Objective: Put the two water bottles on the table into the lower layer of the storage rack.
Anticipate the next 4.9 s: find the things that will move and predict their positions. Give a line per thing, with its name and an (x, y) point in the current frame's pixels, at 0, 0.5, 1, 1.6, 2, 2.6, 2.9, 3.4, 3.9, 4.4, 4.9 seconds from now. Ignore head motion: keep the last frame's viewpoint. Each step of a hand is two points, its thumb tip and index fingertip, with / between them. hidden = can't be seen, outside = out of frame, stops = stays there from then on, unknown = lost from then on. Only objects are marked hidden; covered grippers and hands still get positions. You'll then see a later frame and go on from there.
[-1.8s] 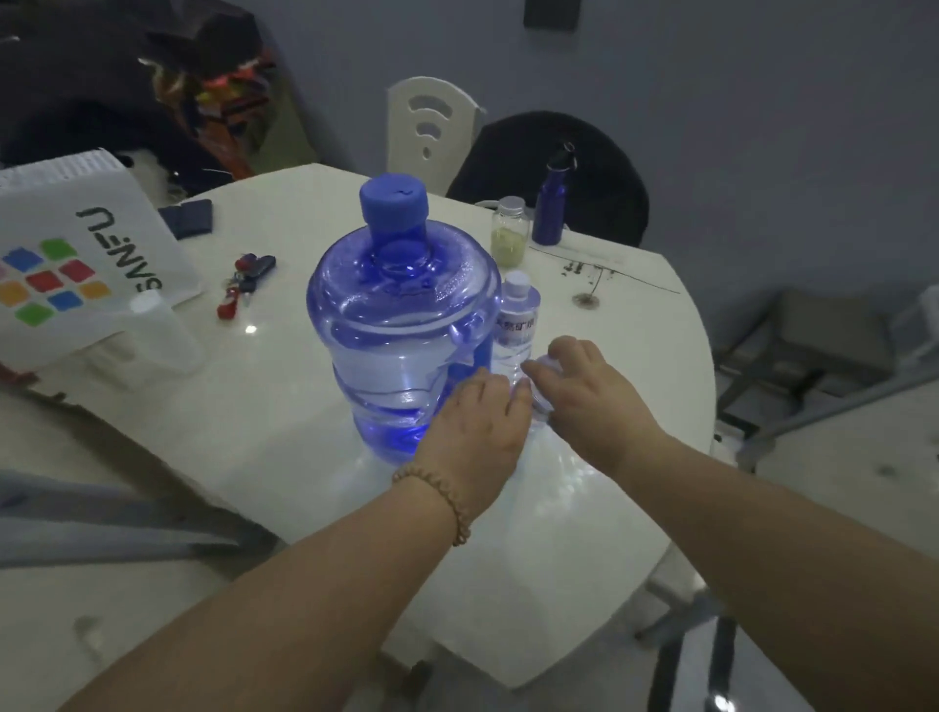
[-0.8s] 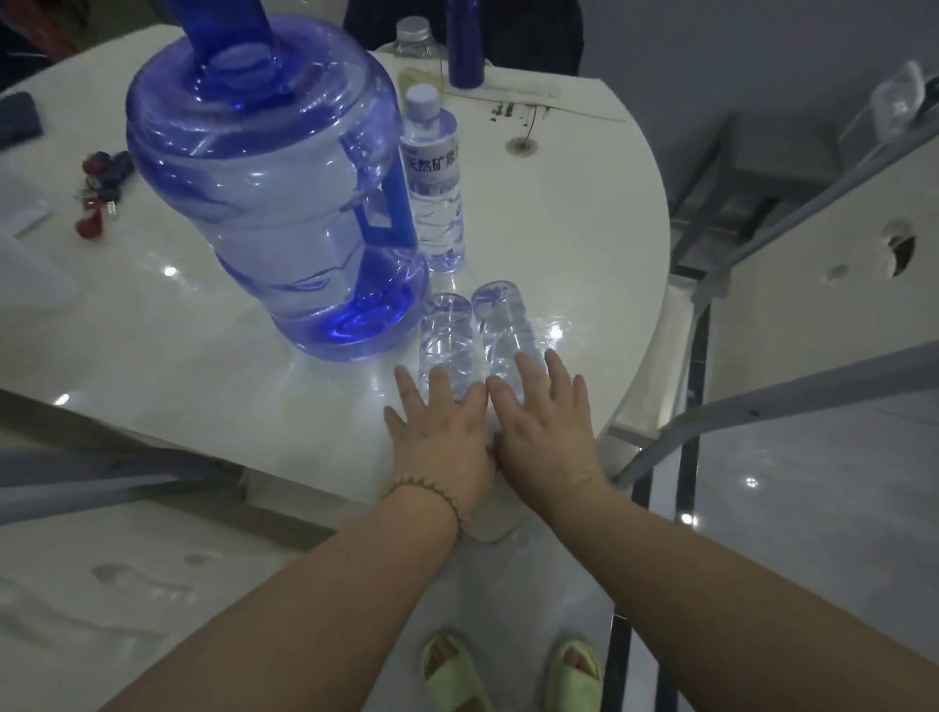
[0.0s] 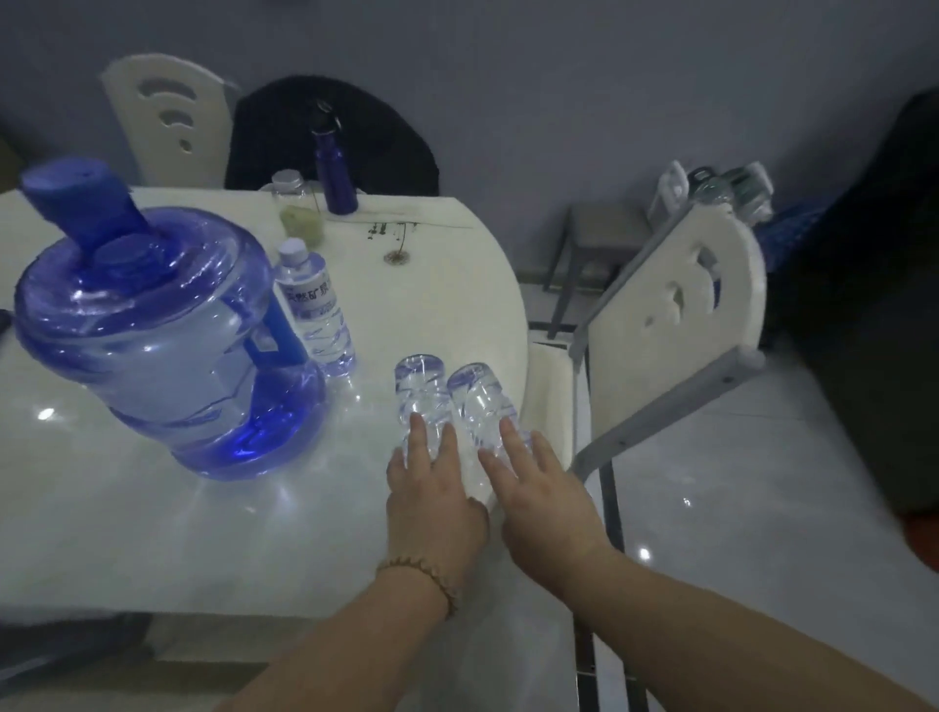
small clear purple-tinted water bottle: (425, 418) outside outside (841, 210) (764, 216) (675, 249) (666, 255) (675, 255) (668, 251) stops
small clear purple-tinted water bottle: (490, 420) outside outside (886, 207) (790, 212) (689, 254) (683, 257) (686, 257) (682, 253) (677, 253) (683, 246)
left hand: (468, 495)/(444, 417) outside outside (842, 264)/(842, 216) (772, 254)/(764, 222) (686, 269)/(683, 250) (679, 275)/(677, 259) (677, 279)/(675, 261) (675, 263)/(675, 251) (666, 269)/(670, 254) (674, 267)/(671, 257)
right hand: (510, 507)/(483, 438) outside outside (869, 260)/(858, 224) (786, 255)/(774, 230) (682, 270)/(687, 253) (679, 264)/(681, 261) (680, 281)/(681, 264) (687, 273)/(681, 261) (669, 288)/(675, 261) (676, 279)/(686, 254)

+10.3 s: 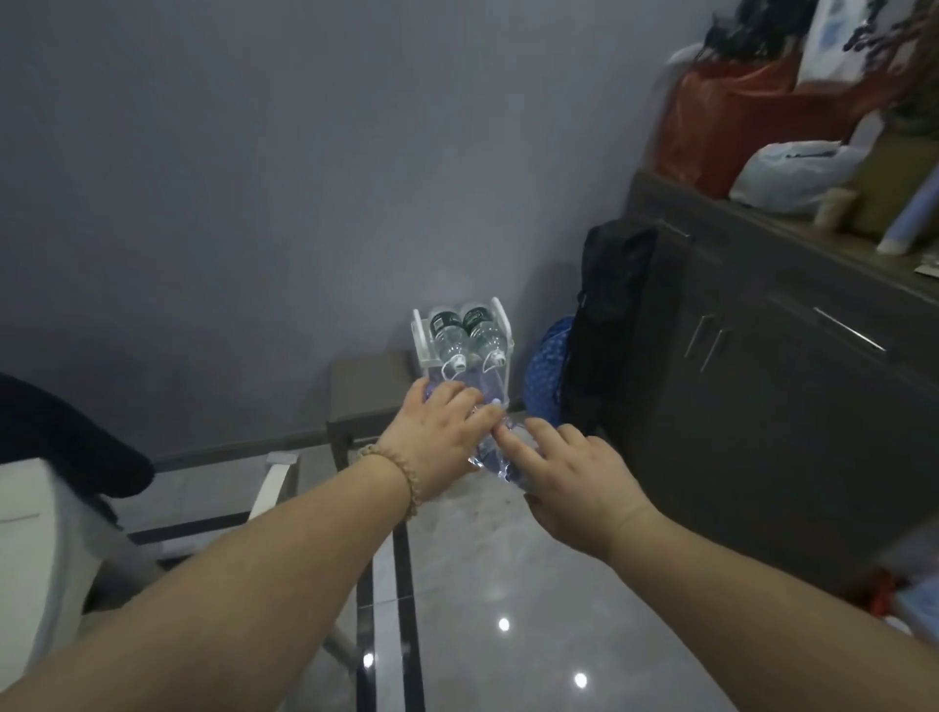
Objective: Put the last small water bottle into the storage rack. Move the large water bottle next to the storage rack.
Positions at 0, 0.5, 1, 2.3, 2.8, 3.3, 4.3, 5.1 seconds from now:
small clear water bottle with white cap: (491, 445) (492, 342) (469, 295) (459, 313) (466, 317) stops
left hand: (475, 447)/(500, 403) (483, 341)/(497, 316) (457, 295)/(459, 267) (455, 329)/(444, 311) (461, 311)/(451, 293) (447, 305)/(424, 268) unknown
right hand: (532, 500)/(502, 420) (511, 357)/(497, 312) (477, 305)/(475, 275) (453, 323)/(460, 304) (459, 306)/(465, 287) (455, 304)/(445, 271) unknown

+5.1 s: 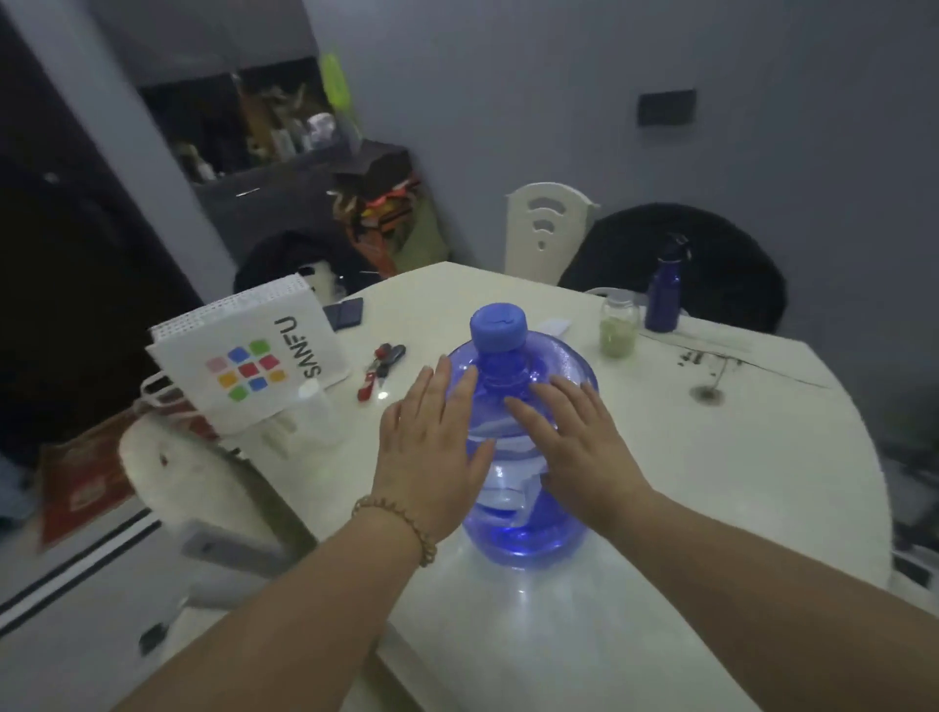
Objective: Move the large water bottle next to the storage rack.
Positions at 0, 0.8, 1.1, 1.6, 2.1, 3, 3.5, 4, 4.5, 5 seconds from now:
large blue water jug: (516, 440) (540, 476) (586, 545) (658, 610) (649, 602) (680, 645) outside outside hidden hidden
left hand: (490, 433)/(469, 363) (556, 387)/(550, 341) (637, 468)/(625, 404) (755, 555)/(726, 462) (790, 588)/(784, 440) (810, 575)/(801, 519) outside unknown
right hand: (562, 462)/(521, 400) (582, 506)/(552, 438) (648, 598)/(622, 517) (722, 676)/(724, 596) (711, 670)/(725, 604) (735, 708)/(757, 651) outside unknown

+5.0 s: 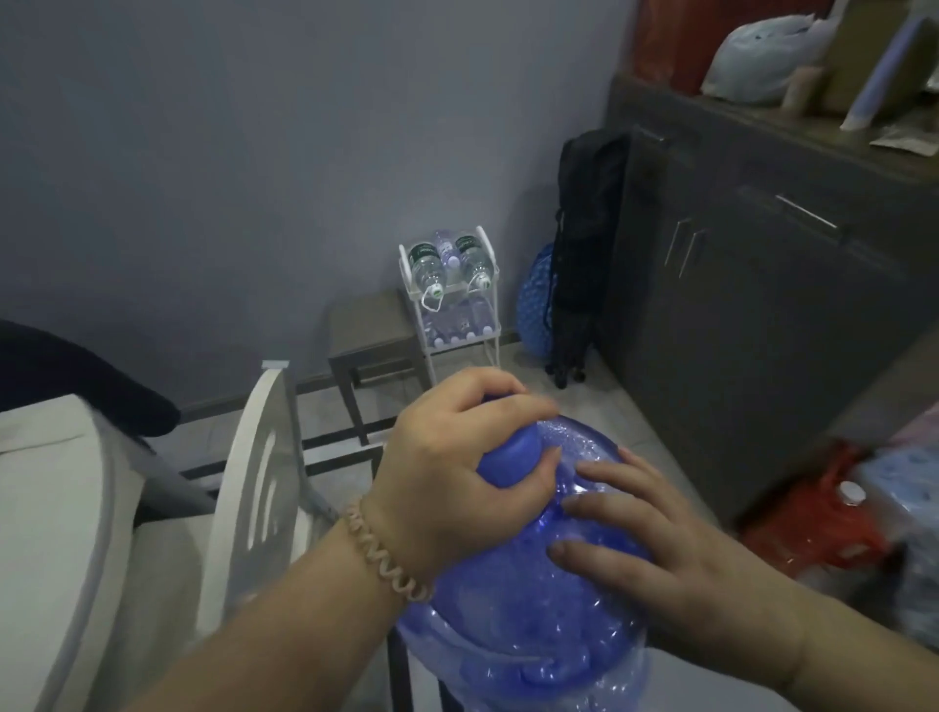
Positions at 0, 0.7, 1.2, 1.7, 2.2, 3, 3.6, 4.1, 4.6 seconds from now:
large blue water jug: (528, 565) (466, 281) (409, 235) (331, 205) (330, 191) (334, 196) (313, 204) (314, 213) (324, 228)
left hand: (551, 440)/(547, 399) (466, 222)/(461, 204) (398, 185)/(390, 177) (327, 167)/(323, 160) (327, 163)/(322, 160) (328, 178)/(322, 173) (313, 188)/(308, 183) (312, 199)/(308, 195) (322, 212)/(318, 210)
right hand: (582, 570)/(550, 532) (494, 304)/(473, 277) (436, 255)/(412, 230) (357, 218)/(341, 206) (353, 202)/(338, 196) (352, 205)/(338, 198) (330, 214)/(321, 209) (331, 224)/(321, 218) (340, 241)/(330, 233)

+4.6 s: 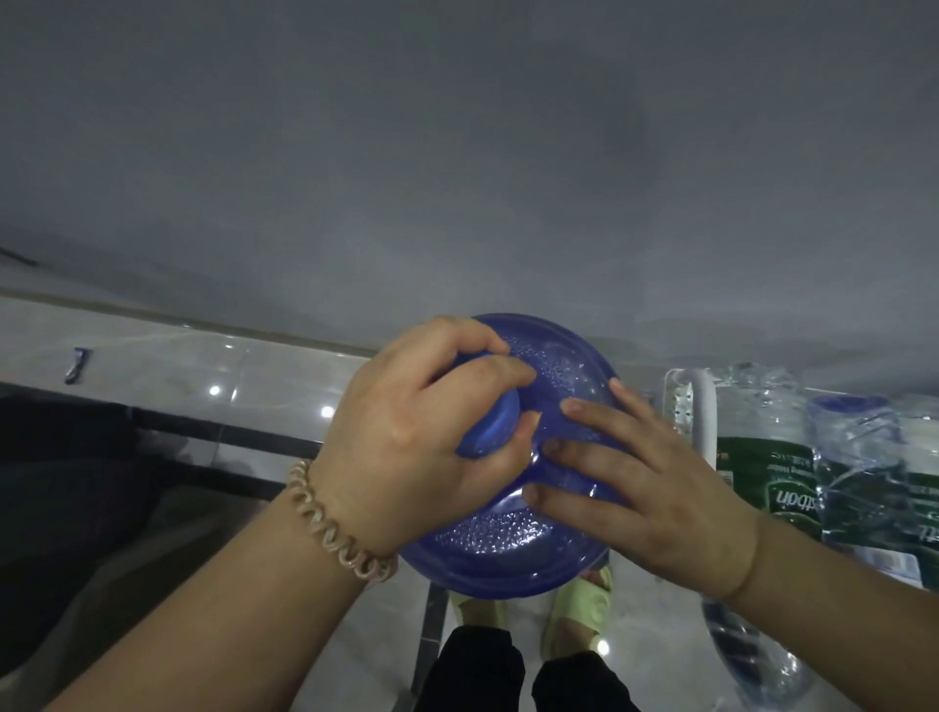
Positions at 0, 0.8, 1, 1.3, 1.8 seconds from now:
large blue water jug: (509, 458) (556, 472) (577, 490) (584, 493) (605, 511)
left hand: (528, 403)/(514, 368) (622, 447)/(612, 411) (660, 467)/(654, 440) (658, 459)/(650, 431) (657, 516)/(634, 410)
right hand: (549, 487)/(524, 466) (614, 494)/(594, 486) (632, 510)/(616, 505) (644, 502)/(621, 497) (667, 555)/(618, 504)

